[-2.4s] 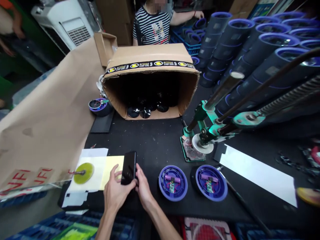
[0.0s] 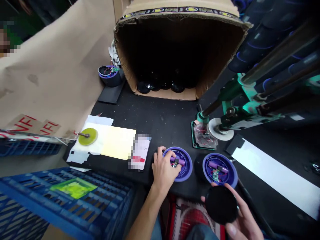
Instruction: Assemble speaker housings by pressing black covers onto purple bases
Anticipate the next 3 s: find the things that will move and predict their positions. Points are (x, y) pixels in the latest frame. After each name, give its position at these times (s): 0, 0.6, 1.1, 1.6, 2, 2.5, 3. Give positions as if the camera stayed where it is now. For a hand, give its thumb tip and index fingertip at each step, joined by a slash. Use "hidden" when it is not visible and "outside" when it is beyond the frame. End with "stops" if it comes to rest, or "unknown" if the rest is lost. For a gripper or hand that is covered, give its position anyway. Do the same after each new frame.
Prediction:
purple speaker base: (177, 165) (180, 170) (188, 175) (176, 165) (179, 165) (193, 166) (222, 169)
round glossy black cover: (222, 204) (206, 192) (199, 185) (177, 164) (179, 163) (191, 162) (218, 166)
purple speaker base: (219, 171) (219, 171) (219, 171) (219, 171) (219, 171) (224, 179) (257, 194)
left hand: (178, 165)/(176, 159) (184, 182)/(164, 158) (185, 190)/(182, 175) (175, 172)/(174, 153) (179, 167)/(175, 153) (191, 180)/(175, 152) (227, 179)/(204, 154)
right hand: (229, 216)/(227, 187) (201, 209)/(218, 178) (196, 199)/(208, 174) (179, 174)/(183, 151) (180, 171)/(183, 151) (228, 195)/(221, 167) (267, 210)/(268, 180)

